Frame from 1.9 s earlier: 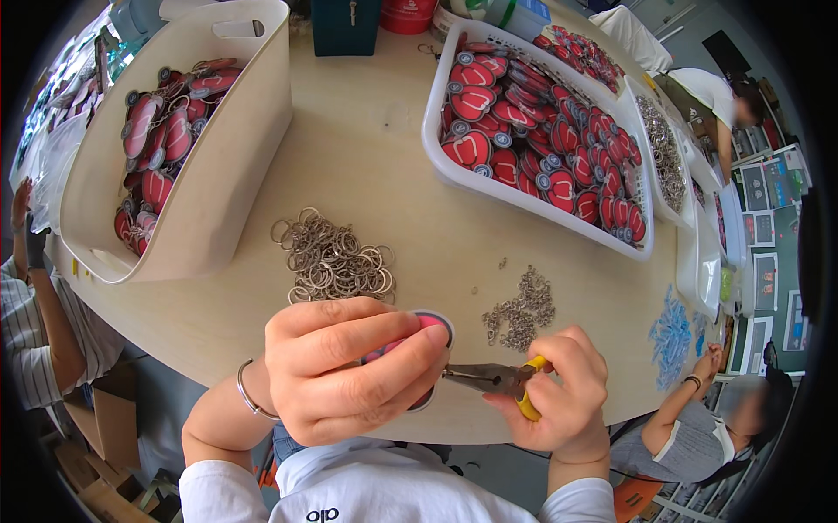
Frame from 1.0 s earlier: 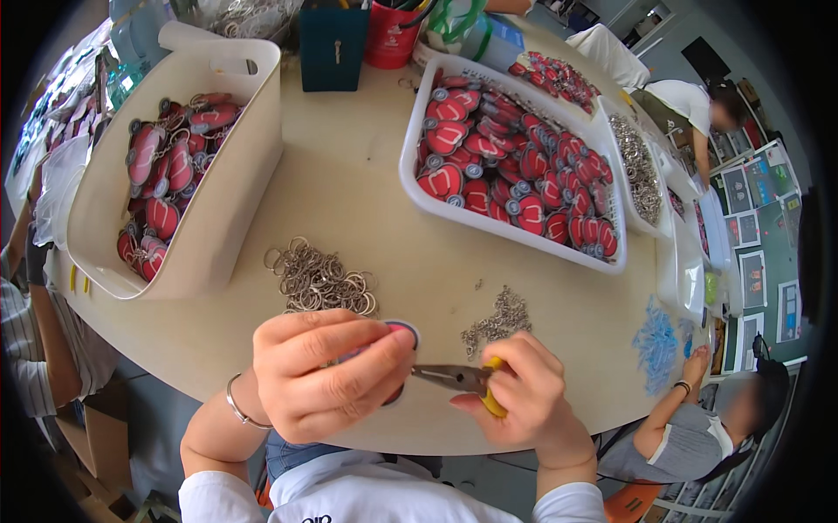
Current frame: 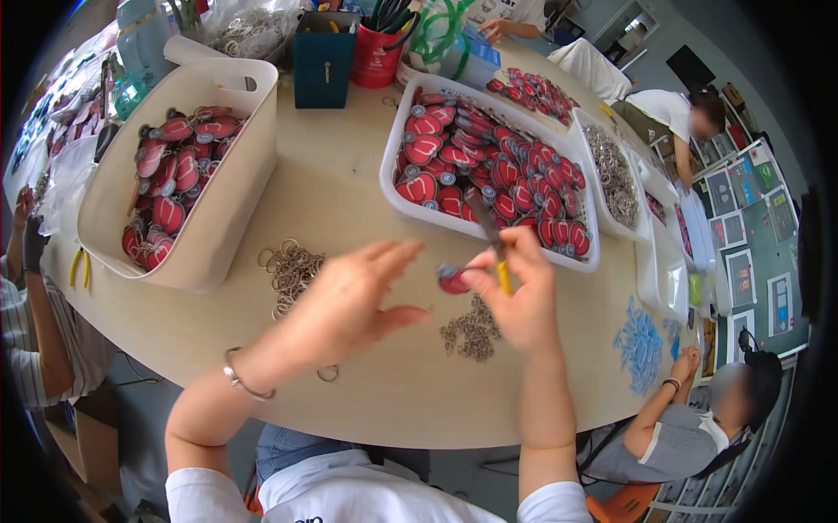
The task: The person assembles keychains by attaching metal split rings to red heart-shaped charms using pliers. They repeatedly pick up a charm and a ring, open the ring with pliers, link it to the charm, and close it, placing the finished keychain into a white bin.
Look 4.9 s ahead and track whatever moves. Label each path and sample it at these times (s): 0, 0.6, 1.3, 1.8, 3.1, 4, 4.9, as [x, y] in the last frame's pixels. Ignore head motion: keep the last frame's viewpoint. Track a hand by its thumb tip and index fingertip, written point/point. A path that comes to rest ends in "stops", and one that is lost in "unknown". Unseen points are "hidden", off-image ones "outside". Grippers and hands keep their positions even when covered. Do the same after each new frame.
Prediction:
yellow-handled pliers: [495, 241] [438, 281] [450, 277] [436, 306] [393, 258] [506, 259] [517, 261]
red heart charm: [456, 278] [392, 309] [397, 316] [410, 331] [335, 252] [396, 313] [395, 316]
metal key ring with chain: hidden hidden hidden hidden [371, 291] [445, 294] [457, 294]
left hand: [408, 305]/[417, 256] [400, 307]/[400, 303] [404, 325]/[408, 314] [396, 329]/[410, 313] [344, 257]/[347, 243] [398, 313]/[402, 302] [370, 319]/[396, 300]
right hand: [465, 274]/[475, 263] [440, 311]/[444, 301] [424, 318]/[431, 316] [431, 329]/[442, 316] [381, 296]/[388, 285] [459, 300]/[458, 297] [466, 305]/[477, 298]

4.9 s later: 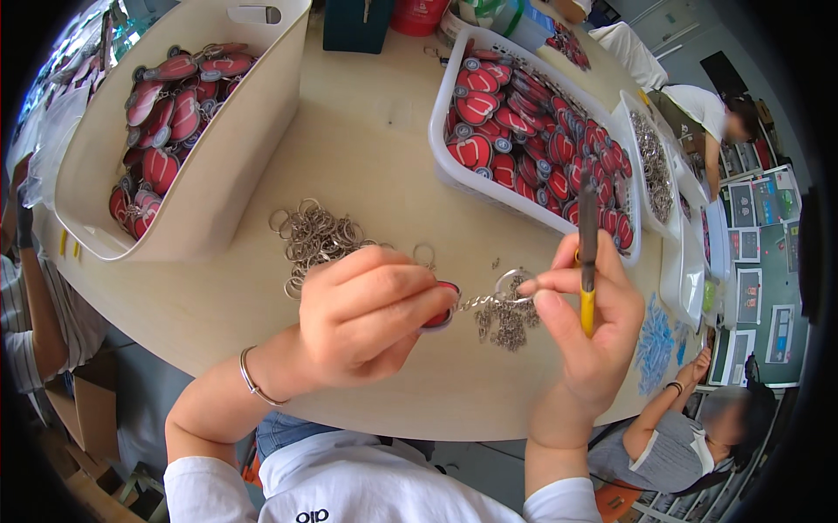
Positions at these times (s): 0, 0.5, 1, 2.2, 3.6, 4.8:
yellow-handled pliers: [588, 259] [507, 328] [480, 353] [471, 363] [501, 122] [510, 276]
red heart charm: [437, 307] [423, 306] [412, 314] [403, 334] hidden hidden
left hand: [405, 307]/[442, 290] [396, 326]/[435, 290] [377, 325]/[422, 302] [366, 337]/[415, 329] [168, 36]/outside [437, 240]/[437, 245]
right hand: [526, 304]/[535, 294] [496, 353]/[534, 346] [460, 361]/[487, 360] [451, 374]/[478, 367] [469, 158]/[498, 143] [492, 308]/[502, 299]

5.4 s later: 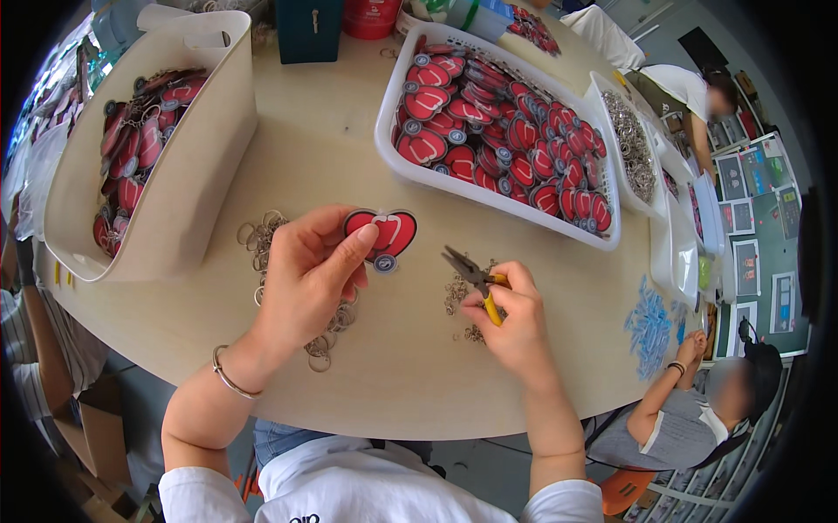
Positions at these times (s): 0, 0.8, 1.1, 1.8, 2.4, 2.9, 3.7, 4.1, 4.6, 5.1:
yellow-handled pliers: [479, 278] [489, 282] [459, 248] [448, 252] [462, 247] [396, 222] [530, 245] [538, 236] [513, 314] [477, 349]
red heart charm: [381, 233] [404, 265] [410, 286] [414, 290] [382, 284] [352, 255] [394, 302] [393, 311] [373, 327] [372, 331]
metal key ring with chain: [386, 255] [386, 255] [386, 255] [386, 255] [386, 255] [397, 263] [436, 293] [435, 280] hidden hidden
left hand: [374, 224]/[381, 233] [393, 269]/[399, 255] [400, 288]/[415, 275] [414, 302]/[411, 289] [383, 283]/[389, 268] [356, 255]/[361, 242] [395, 301]/[404, 284] [389, 306]/[404, 286] [365, 318]/[391, 306] [359, 323]/[389, 313]
right hand: [463, 313]/[475, 302] [459, 325]/[471, 312] [439, 295]/[454, 282] [440, 303]/[451, 286] [416, 281]/[427, 271] [396, 265]/[406, 248] [418, 313]/[470, 289] [425, 299]/[476, 279] [454, 364]/[501, 328] [454, 367]/[500, 361]

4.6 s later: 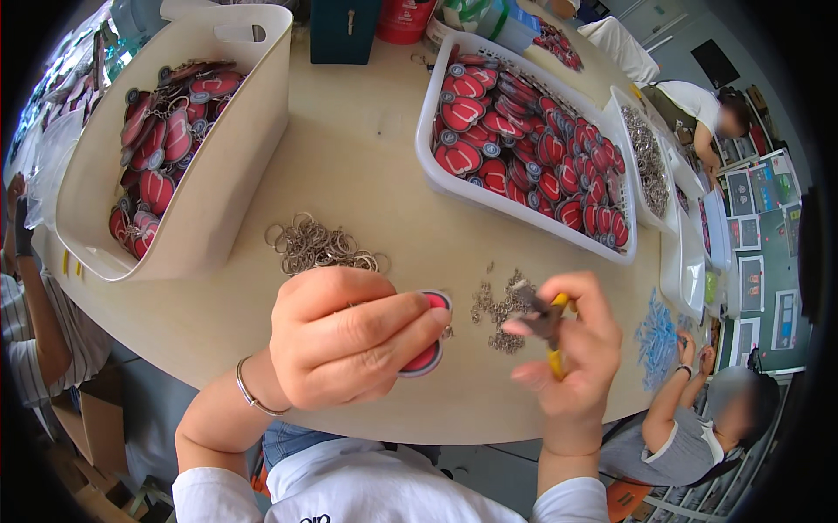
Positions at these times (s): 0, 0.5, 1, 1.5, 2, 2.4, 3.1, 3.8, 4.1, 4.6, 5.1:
yellow-handled pliers: [546, 324] [507, 357] [492, 366] [492, 375] [482, 381] [484, 378] [476, 357] [547, 169] [531, 147] [554, 164] [454, 326]
red heart charm: [419, 335] [417, 339] [414, 354] [415, 361] [408, 366] [407, 366] [408, 345] hidden hidden hidden hidden
red heart charm: hidden hidden hidden hidden hidden hidden hidden hidden hidden [529, 169] [435, 261]
left hand: [407, 326]/[440, 315] [401, 331]/[438, 322] [404, 343]/[438, 341] [411, 357]/[439, 350] [406, 352]/[431, 352] [405, 351]/[429, 352] [391, 339]/[423, 330] [174, 69]/[183, 14] [398, 242]/[405, 224] [416, 276]/[421, 268] [432, 256]/[452, 272]
right hand: [492, 371]/[533, 337] [483, 373]/[528, 368] [457, 391]/[490, 372] [463, 392]/[496, 380] [466, 387]/[492, 382] [469, 380]/[490, 368] [463, 366]/[490, 361] [526, 199]/[539, 186] [524, 179]/[536, 167] [536, 188]/[549, 182] [447, 300]/[466, 300]

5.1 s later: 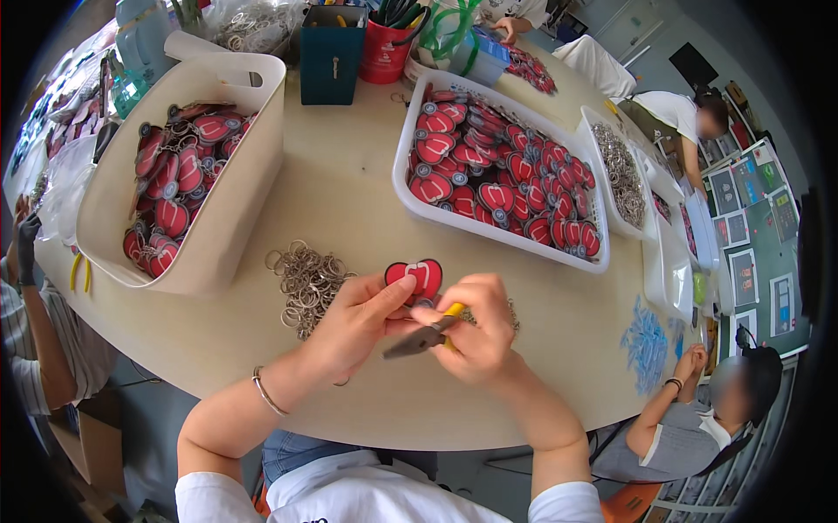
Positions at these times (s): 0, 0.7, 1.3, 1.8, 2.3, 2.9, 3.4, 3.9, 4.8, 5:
yellow-handled pliers: [433, 335] [464, 308] [479, 295] [467, 300] [472, 292] [454, 280] [462, 301] [453, 297] [393, 252] [457, 244]
red heart charm: [414, 278] [373, 256] [383, 265] [398, 284] [406, 304] [410, 315] [413, 326] [401, 323] [346, 264] [385, 287]
left hand: [410, 273]/[430, 288] [373, 246]/[379, 255] [386, 258]/[387, 263] [405, 277]/[404, 284] [413, 310]/[411, 304] [410, 326]/[411, 312] [400, 325]/[415, 305] [393, 320]/[407, 300] [347, 262]/[354, 246] [384, 288]/[392, 273]
right hand: [426, 313]/[443, 311] [463, 332]/[472, 327] [464, 322]/[471, 315] [463, 325]/[471, 318] [449, 325]/[456, 321] [437, 316]/[442, 312] [433, 319]/[443, 312] [424, 313]/[440, 305] [386, 291]/[395, 275] [427, 282]/[446, 271]

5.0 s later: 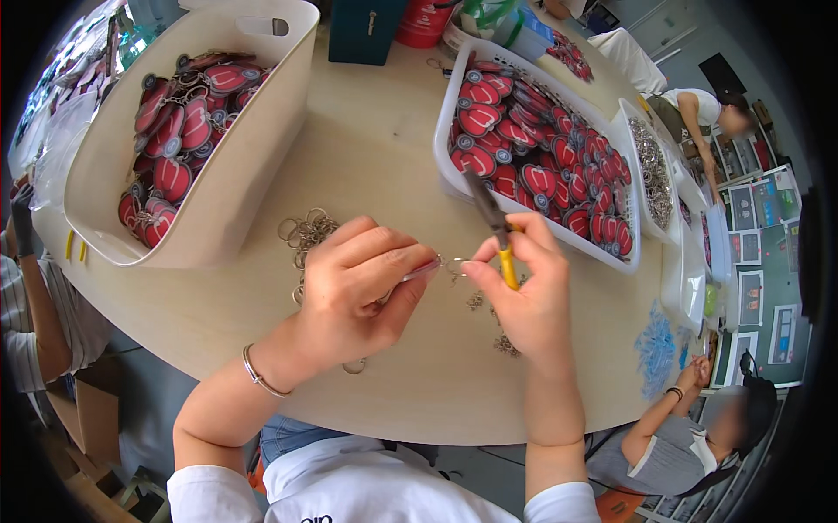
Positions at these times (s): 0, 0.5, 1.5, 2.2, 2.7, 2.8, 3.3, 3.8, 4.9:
yellow-handled pliers: [499, 229] [568, 251] [575, 250] [586, 251] [591, 240] [591, 241] [600, 258] [600, 258] [506, 345]
red heart charm: [419, 271] [436, 295] [440, 301] [444, 306] [446, 312] [446, 312] [446, 311] [446, 312] [428, 334]
metal key ring with chain: [460, 263] [494, 281] [499, 286] [506, 293] [508, 283] [508, 283] [512, 295] [511, 294] hidden
left hand: [416, 271]/[429, 257] [436, 297]/[447, 282] [440, 300]/[450, 287] [446, 307]/[455, 293] [446, 311]/[458, 296] [447, 312]/[458, 297] [448, 310]/[456, 296] [447, 310]/[456, 296] [405, 330]/[446, 319]
right hand: [462, 267]/[484, 257] [495, 282]/[523, 277] [496, 289]/[525, 280] [502, 296]/[530, 286] [508, 281]/[534, 273] [509, 280]/[534, 272] [506, 299]/[535, 285] [505, 301]/[536, 283] [473, 372]/[512, 357]

